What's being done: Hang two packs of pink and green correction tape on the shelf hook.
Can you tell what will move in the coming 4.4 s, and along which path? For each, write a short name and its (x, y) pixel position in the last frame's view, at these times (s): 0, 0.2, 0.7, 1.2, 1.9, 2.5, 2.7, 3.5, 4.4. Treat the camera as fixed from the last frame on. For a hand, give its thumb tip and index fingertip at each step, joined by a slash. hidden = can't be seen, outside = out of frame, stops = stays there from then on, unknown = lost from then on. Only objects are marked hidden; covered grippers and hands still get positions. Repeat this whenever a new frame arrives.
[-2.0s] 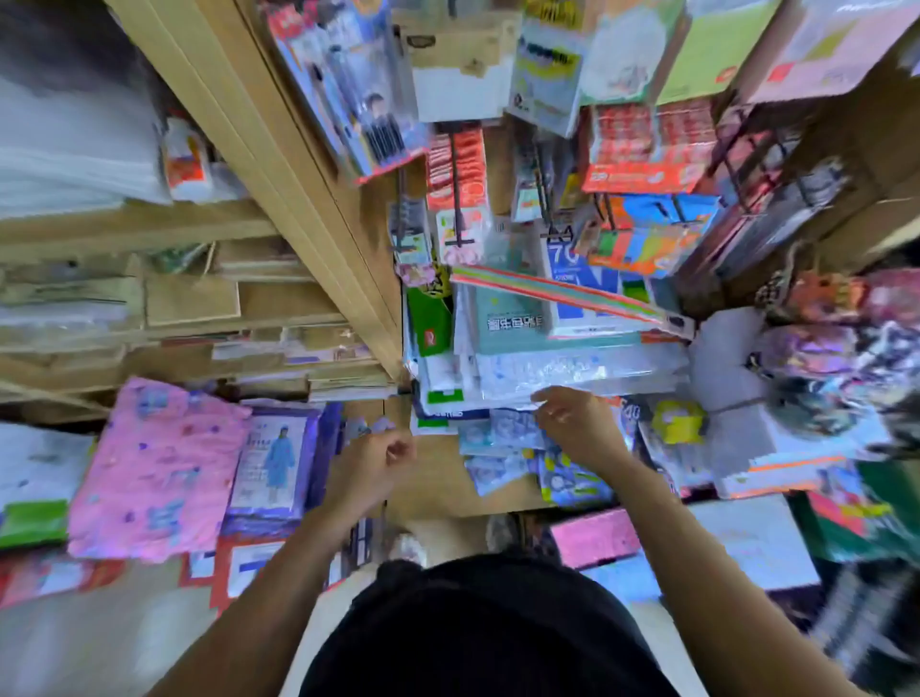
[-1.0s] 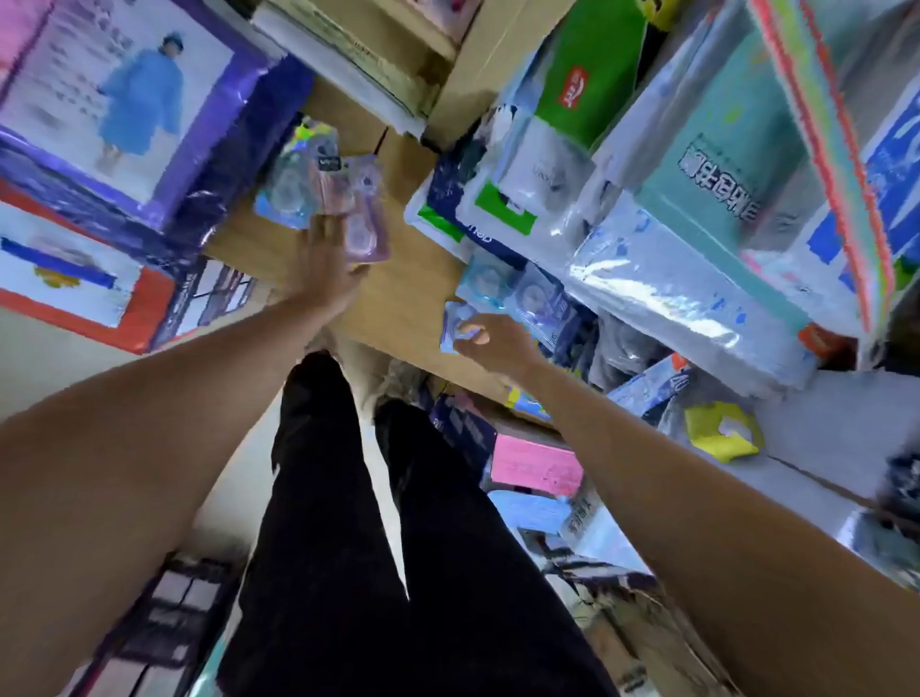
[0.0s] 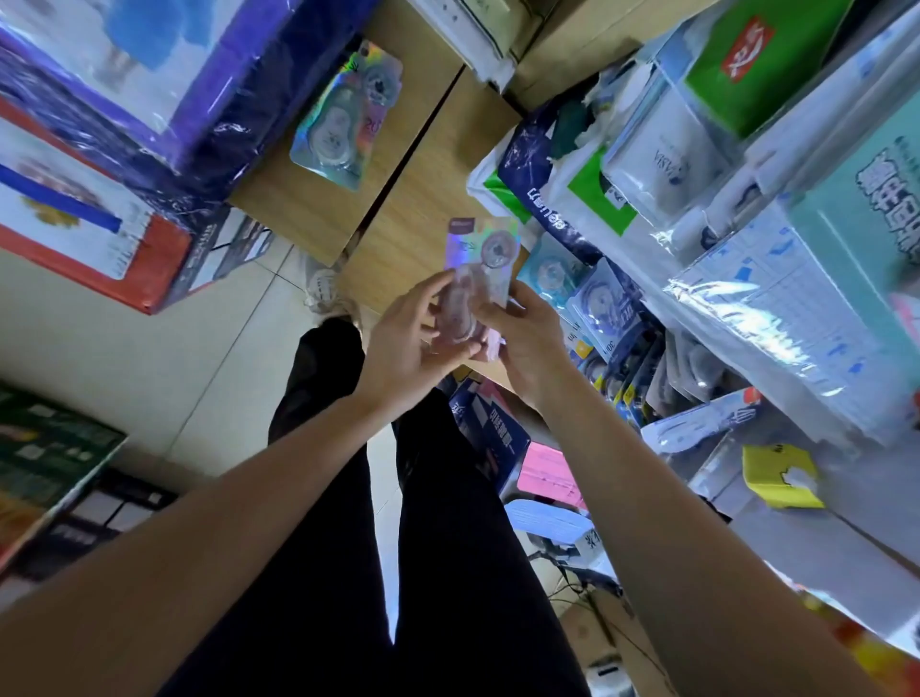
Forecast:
pink correction tape pack: (480, 285) (480, 302) (479, 292) (464, 298) (566, 392) hidden hidden hidden hidden
green correction tape pack: (346, 115) (346, 115) (356, 125) (379, 198) (427, 296) hidden hidden hidden hidden
left hand: (479, 346)/(450, 271) (427, 304)/(416, 246) (380, 240)/(356, 159) (383, 244)/(339, 211) (387, 315)/(385, 271) unknown
right hand: (467, 311)/(474, 292) (479, 323)/(486, 307) (481, 314)/(493, 296) (469, 319)/(478, 303) (534, 380)/(551, 367) unknown

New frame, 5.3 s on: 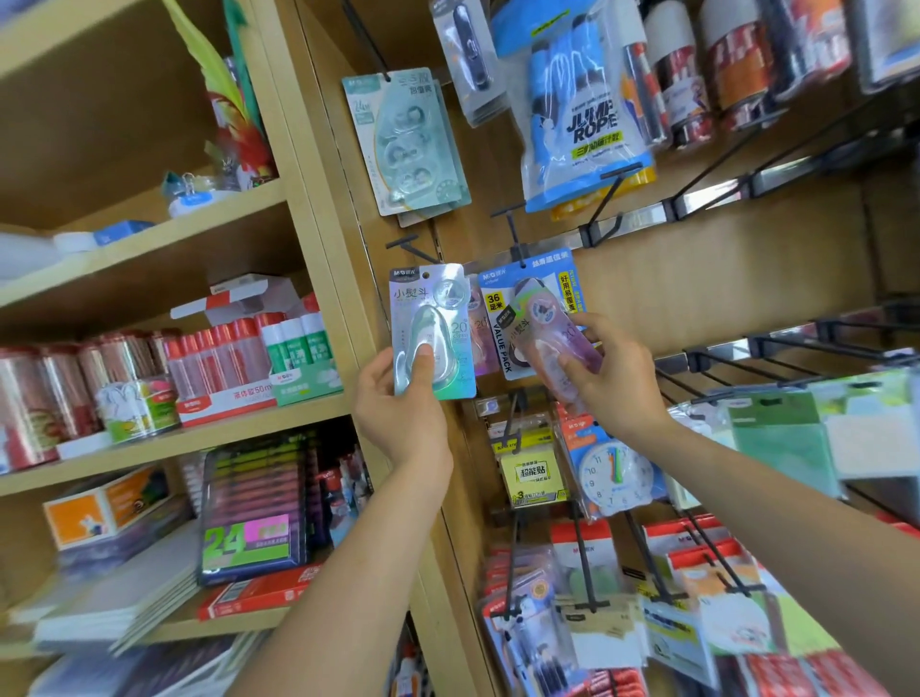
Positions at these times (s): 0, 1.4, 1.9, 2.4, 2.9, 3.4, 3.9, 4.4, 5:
pink correction tape pack: (549, 342) (556, 336) (556, 336) (549, 331) (540, 339) (574, 345) (476, 313) (461, 327) (457, 322)
green correction tape pack: (433, 332) (432, 332) (430, 332) (445, 334) (449, 332) (463, 318) (444, 360) stops
left hand: (425, 348)/(398, 353) (427, 352)/(402, 357) (418, 347)/(401, 356) (425, 370)/(396, 365) (472, 348)/(447, 289) (482, 341)/(476, 305) (383, 355)/(357, 283) (386, 356)/(353, 294) (386, 356)/(354, 298)
right hand: (560, 352)/(569, 316) (572, 353)/(579, 311) (570, 345)/(576, 310) (564, 343)/(572, 301) (553, 346)/(558, 307) (589, 352)/(595, 313) (490, 317)/(486, 267) (478, 334)/(480, 287) (476, 325)/(475, 279)

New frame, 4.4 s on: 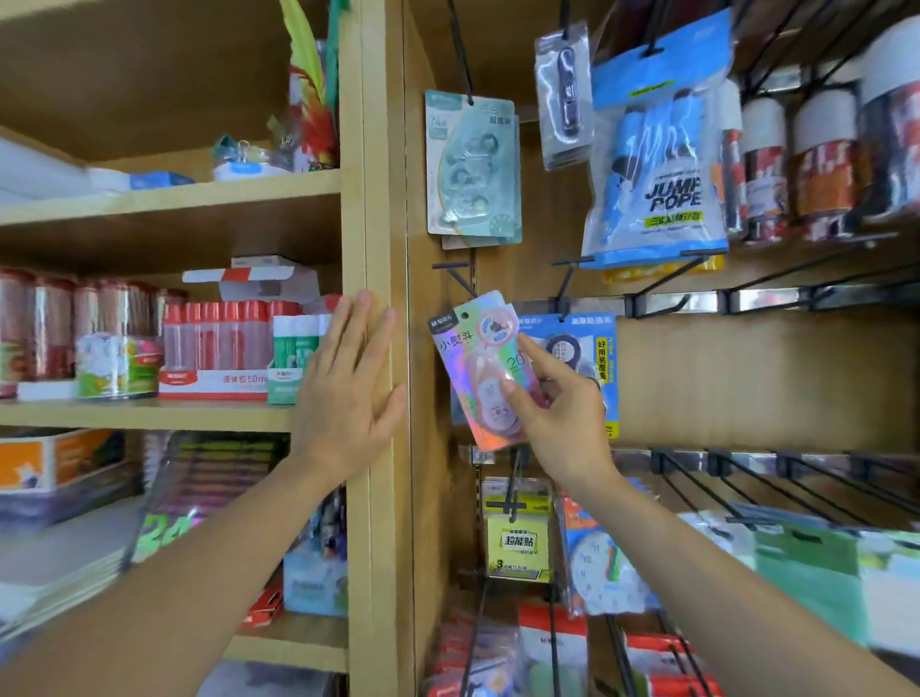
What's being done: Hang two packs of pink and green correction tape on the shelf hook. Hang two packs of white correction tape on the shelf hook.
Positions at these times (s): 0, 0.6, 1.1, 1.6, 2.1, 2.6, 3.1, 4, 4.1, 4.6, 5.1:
left hand: (399, 380)/(382, 307) (400, 381)/(383, 311) (400, 380)/(383, 312) (399, 380)/(381, 312) (399, 382)/(383, 314) (398, 384)/(382, 310) (466, 691)/(469, 676) unknown
right hand: (506, 382)/(519, 333) (505, 372)/(515, 323) (497, 359)/(511, 324) (492, 380)/(507, 323) (461, 392)/(464, 342) (476, 432)/(471, 379) outside unknown

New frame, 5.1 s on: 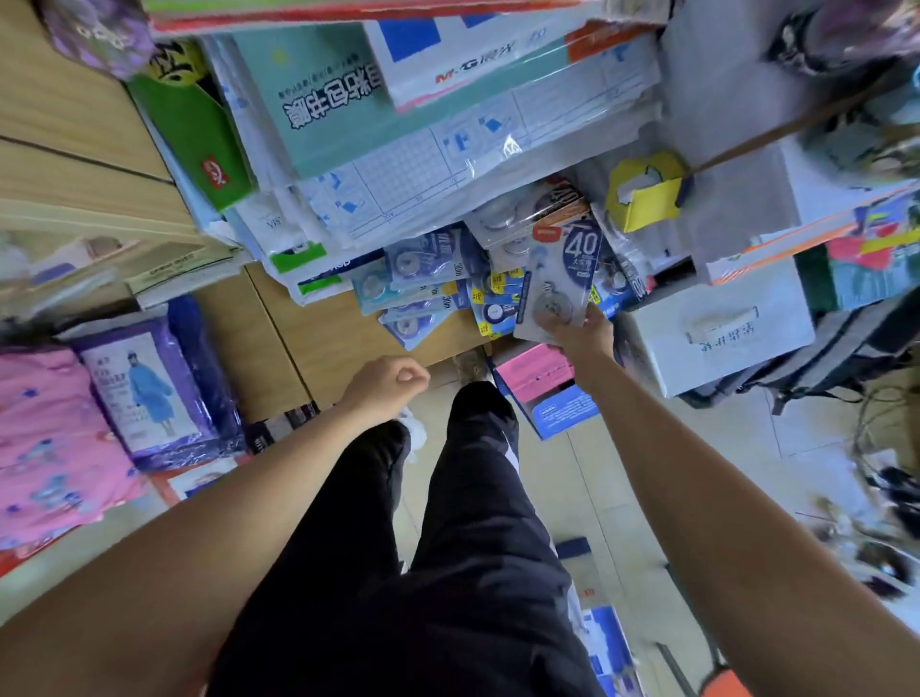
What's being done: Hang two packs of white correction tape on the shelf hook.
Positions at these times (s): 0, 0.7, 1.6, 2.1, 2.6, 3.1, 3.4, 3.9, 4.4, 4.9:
white and blue correction tape pack: (558, 280) (562, 373) (572, 365) (570, 354) (570, 366) (581, 363) (691, 239) hidden hidden hidden
white and black correction tape pack: (510, 250) (510, 250) (533, 244) (530, 247) (523, 266) (471, 297) (409, 223) hidden hidden hidden
left hand: (425, 381)/(431, 386) (513, 281)/(497, 229) (496, 269)/(507, 236) (499, 278)/(493, 219) (498, 286)/(496, 253) (441, 328)/(444, 294) (372, 295)/(358, 223) unknown
right hand: (544, 326)/(559, 313) (554, 400)/(559, 395) (562, 389)/(569, 388) (559, 378)/(567, 376) (558, 390)/(565, 388) (568, 391)/(579, 395) (662, 345)/(695, 355) unknown

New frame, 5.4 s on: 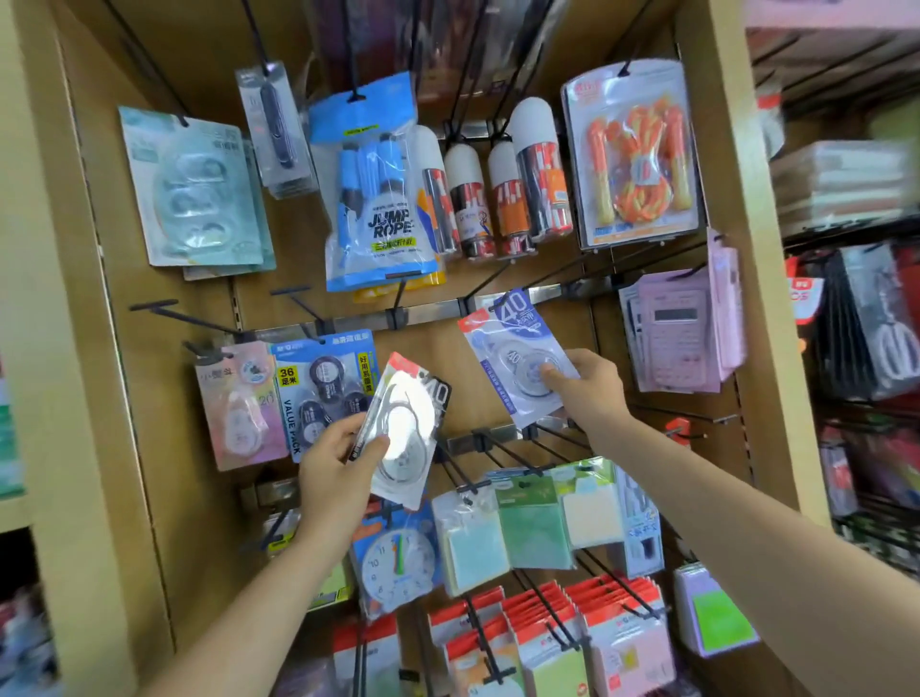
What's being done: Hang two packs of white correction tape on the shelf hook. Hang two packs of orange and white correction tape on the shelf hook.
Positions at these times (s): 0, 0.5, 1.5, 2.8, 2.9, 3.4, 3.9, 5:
white and blue correction tape pack: (519, 358) (493, 355) hidden hidden hidden hidden hidden hidden
white and black correction tape pack: (401, 430) (398, 418) (479, 358) (486, 336) (466, 341) (474, 350) (480, 371) (480, 371)
left hand: (383, 438)/(373, 414) (381, 432)/(373, 407) (452, 376)/(443, 348) (530, 373)/(531, 336) (524, 368)/(520, 332) (506, 399)/(508, 372) (504, 445)/(501, 432) outside
right hand: (544, 363)/(549, 360) (511, 383)/(540, 370) (548, 435)/(561, 452) (548, 445)/(565, 449) (552, 445)/(561, 449) (555, 447)/(560, 450) (556, 446)/(559, 449) outside

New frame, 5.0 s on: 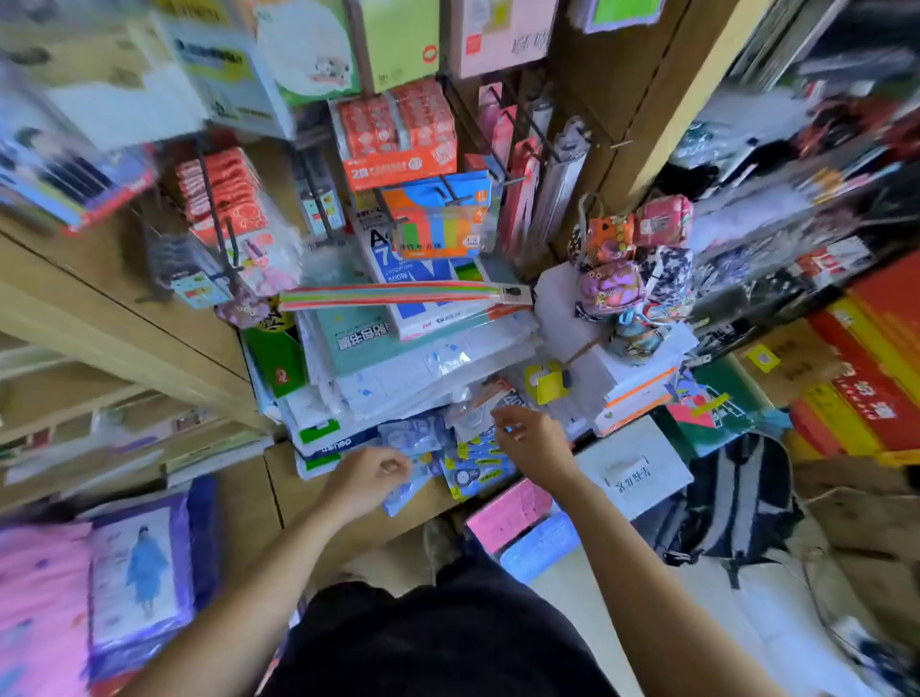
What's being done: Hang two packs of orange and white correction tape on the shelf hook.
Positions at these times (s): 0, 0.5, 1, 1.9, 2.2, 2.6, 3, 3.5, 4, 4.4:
orange correction tape pack: (482, 407) (482, 407) (473, 404) (455, 437) (417, 439) (316, 465) (206, 432) outside hidden hidden
white and blue correction tape pack: hidden hidden hidden (481, 483) (457, 468) (392, 461) (383, 375) outside hidden hidden
left hand: (412, 476)/(412, 481) (395, 549)/(400, 553) (400, 535)/(406, 531) (432, 471)/(414, 449) (421, 479)/(406, 463) (342, 488)/(331, 476) (252, 457)/(241, 450) (3, 199)/outside unknown
right hand: (501, 435)/(491, 420) (500, 466)/(501, 465) (477, 402)/(481, 416) (481, 454)/(478, 452) (453, 454)/(450, 447) (399, 513)/(404, 485) (423, 430)/(421, 403) (475, 104)/(493, 11) unknown

